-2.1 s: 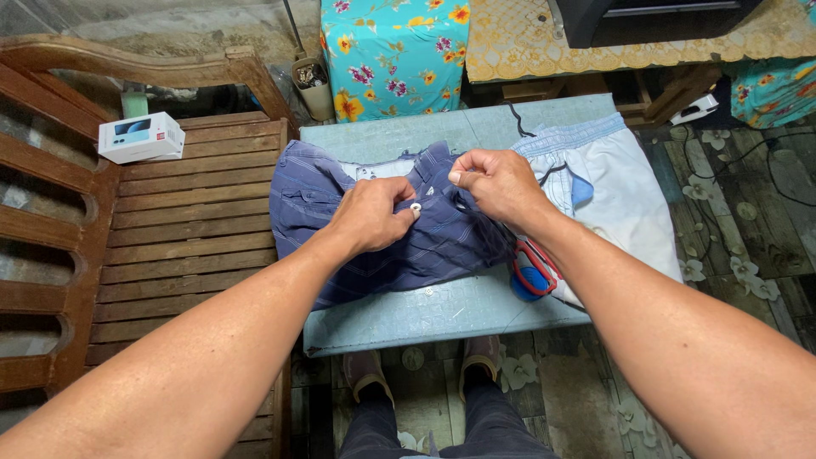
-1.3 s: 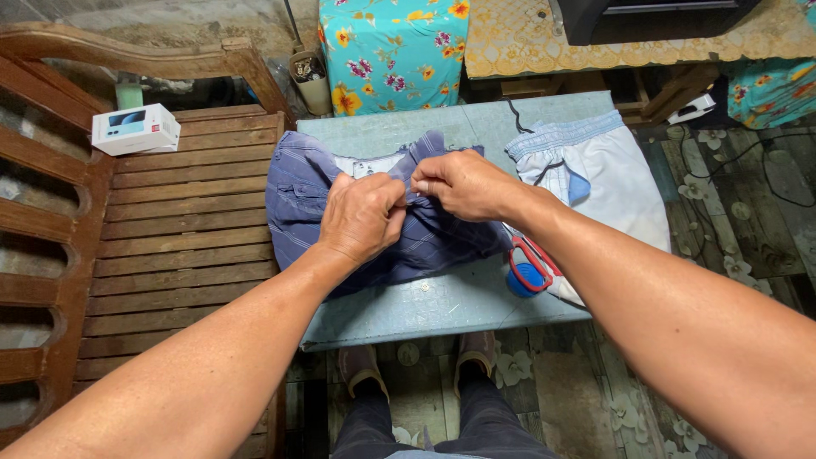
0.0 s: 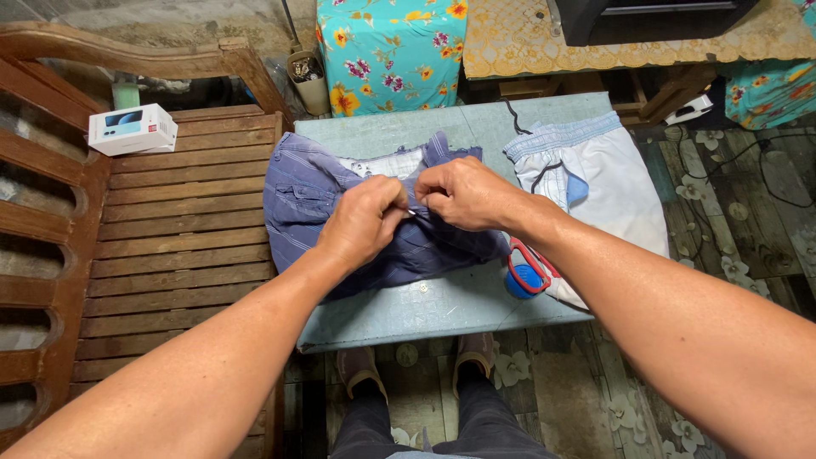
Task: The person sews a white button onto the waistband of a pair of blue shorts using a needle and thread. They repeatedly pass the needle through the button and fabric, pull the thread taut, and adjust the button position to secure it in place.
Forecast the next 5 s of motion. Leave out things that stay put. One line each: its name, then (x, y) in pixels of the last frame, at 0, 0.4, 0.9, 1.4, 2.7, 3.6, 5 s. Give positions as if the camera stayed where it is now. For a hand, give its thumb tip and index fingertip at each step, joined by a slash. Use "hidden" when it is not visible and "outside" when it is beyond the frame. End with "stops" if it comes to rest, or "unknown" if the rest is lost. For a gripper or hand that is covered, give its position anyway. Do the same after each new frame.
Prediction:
white button: (411, 213) (419, 225) (421, 213) (421, 200) (426, 203) (413, 210) hidden
sewing needle with thread: hidden (402, 189) hidden hidden hidden hidden (420, 195)
left hand: (403, 208)/(400, 202) (401, 189)/(396, 183) (430, 218)/(421, 210) (426, 206)/(419, 197) (428, 213)/(424, 202) (418, 217)/(414, 213) (404, 199)/(403, 202)
right hand: (431, 199)/(422, 197) (434, 220)/(429, 223) (432, 210)/(429, 212) (429, 206)/(423, 208) (429, 212)/(426, 219) (429, 207)/(429, 207) (424, 187)/(428, 182)

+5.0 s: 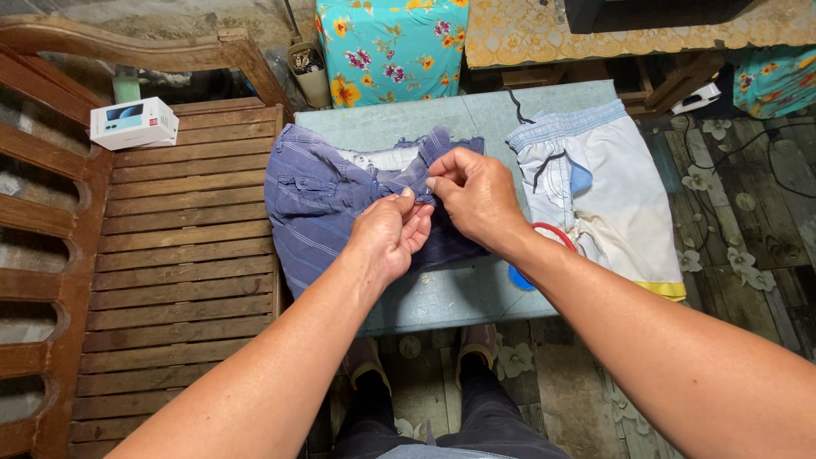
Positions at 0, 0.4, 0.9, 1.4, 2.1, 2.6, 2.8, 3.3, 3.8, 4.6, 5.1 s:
blue striped shorts: (376, 212) (376, 213) (376, 213) (377, 213) (378, 212) (379, 210) (379, 210) (380, 214) (382, 217) (384, 228) (384, 229)
white button: hidden hidden (421, 199) (420, 201) (418, 204) (417, 204) (420, 200) (424, 192) (418, 182) (423, 184) (426, 188)
left hand: (410, 192)/(409, 195) (409, 192)/(412, 195) (413, 195)/(418, 197) (414, 195)/(417, 198) (412, 197)/(418, 199) (411, 200)/(418, 201) (414, 195)/(418, 193) (413, 199)/(420, 192) (423, 191)/(415, 184) (418, 199)/(407, 173) (415, 203)/(414, 177)
right hand: (431, 180)/(435, 175) (432, 181)/(438, 169) (432, 180)/(437, 168) (434, 187)/(430, 187) (431, 196)/(429, 195) (431, 196)/(429, 196) (433, 191)/(430, 188) (442, 185)/(432, 180) (434, 199)/(411, 165) (433, 201)/(427, 179) (424, 198)/(425, 193)

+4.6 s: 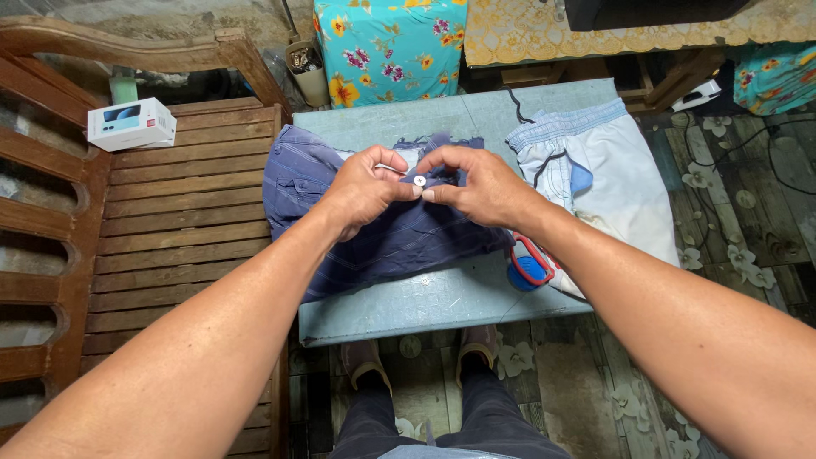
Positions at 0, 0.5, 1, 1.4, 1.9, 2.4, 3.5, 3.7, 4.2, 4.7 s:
sewing needle with thread: hidden hidden hidden (432, 180) (472, 149) hidden hidden hidden hidden (462, 192)
left hand: (414, 195)/(404, 170) (412, 200)/(410, 174) (419, 201)/(421, 179) stops
right hand: (428, 197)/(423, 175) (419, 194)/(421, 189) (434, 180)/(437, 161) (435, 171)/(439, 173) (474, 140)/(473, 140) (492, 172)/(485, 154) (430, 204)/(432, 182) (429, 194)/(434, 191) (436, 201)/(438, 182) (469, 191)/(474, 188)

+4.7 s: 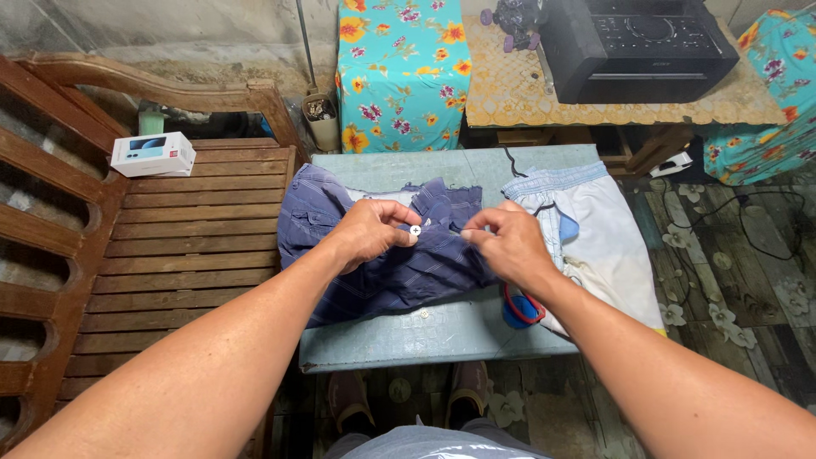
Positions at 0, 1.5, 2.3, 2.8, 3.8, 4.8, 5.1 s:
white button: (414, 229) (418, 233) (419, 236) (419, 229) (417, 227) (416, 252) (411, 257)
left hand: (413, 242)/(418, 224) (407, 243)/(410, 226) (410, 245)/(413, 234) (409, 231)/(409, 223) (406, 226)/(407, 222) (407, 246)/(402, 217) (417, 274)/(401, 259)
right hand: (466, 235)/(470, 232) (447, 226)/(435, 196) (433, 237)/(429, 236) (428, 231)/(432, 236) (415, 236)/(422, 243) (439, 248)/(441, 248) (428, 266)/(422, 247)

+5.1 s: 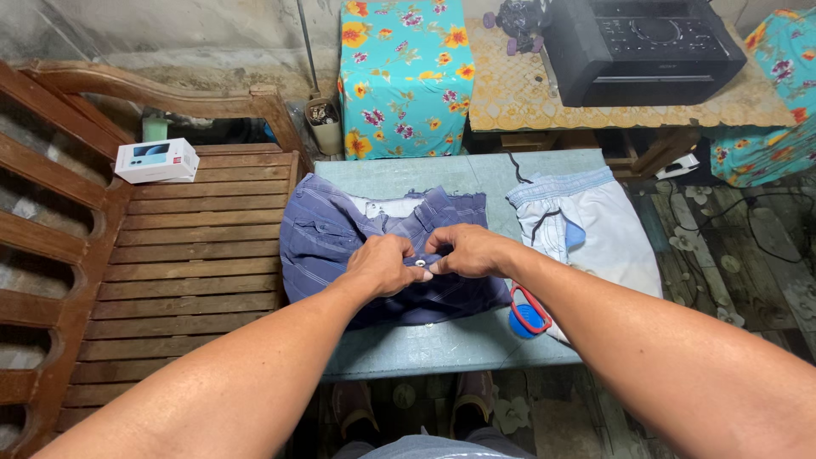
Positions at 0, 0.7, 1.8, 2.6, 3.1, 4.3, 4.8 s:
white button: (420, 263) (431, 252) (429, 249) stops
sewing needle with thread: hidden hidden (453, 230) (505, 227) hidden (490, 212) (521, 222)
left hand: (426, 280)/(409, 264) (430, 273)/(422, 248) (427, 260)/(428, 252) (422, 258)/(425, 249) (426, 256)/(431, 244) (417, 258)/(421, 252) (421, 252)/(414, 258)
right hand: (436, 272)/(431, 252) (432, 233)/(431, 240) (457, 232)/(462, 227) (509, 229)/(510, 231) (444, 245)/(437, 225) (496, 213)/(496, 216) (524, 221)/(524, 226)

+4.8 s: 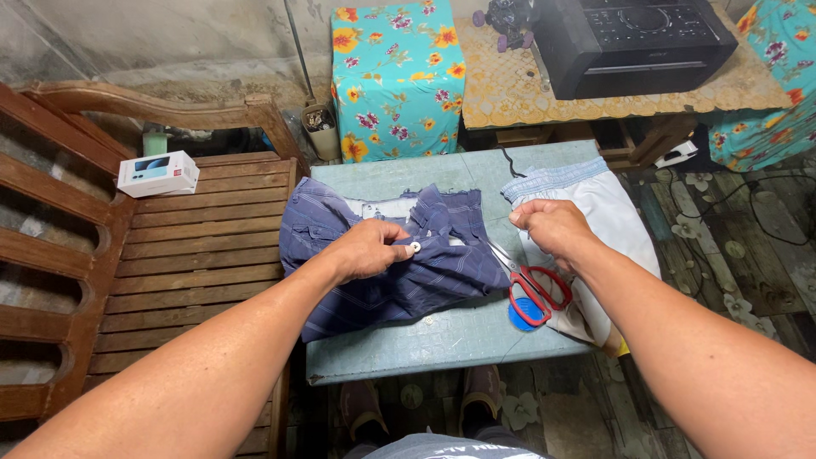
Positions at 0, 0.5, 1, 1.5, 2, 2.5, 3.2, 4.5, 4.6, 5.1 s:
white button: (414, 246) (411, 249) (417, 265) hidden hidden hidden hidden (423, 250) stops
sewing needle with thread: (511, 218) (501, 225) (416, 227) (419, 236) (429, 246) hidden hidden hidden hidden hidden
left hand: (412, 252)/(406, 258) (411, 255)/(407, 242) (416, 265)/(408, 272) (414, 249)/(423, 259) (415, 250)/(420, 254) (417, 248)/(417, 252) (415, 249)/(419, 254) (426, 250)/(418, 247) stops
right hand: (514, 218)/(514, 222) (506, 229)/(507, 226) (416, 224)/(417, 230) (423, 239)/(427, 244) (435, 242)/(435, 242) (438, 245)/(434, 244) (432, 246)/(430, 244) (431, 248)/(427, 251) stops

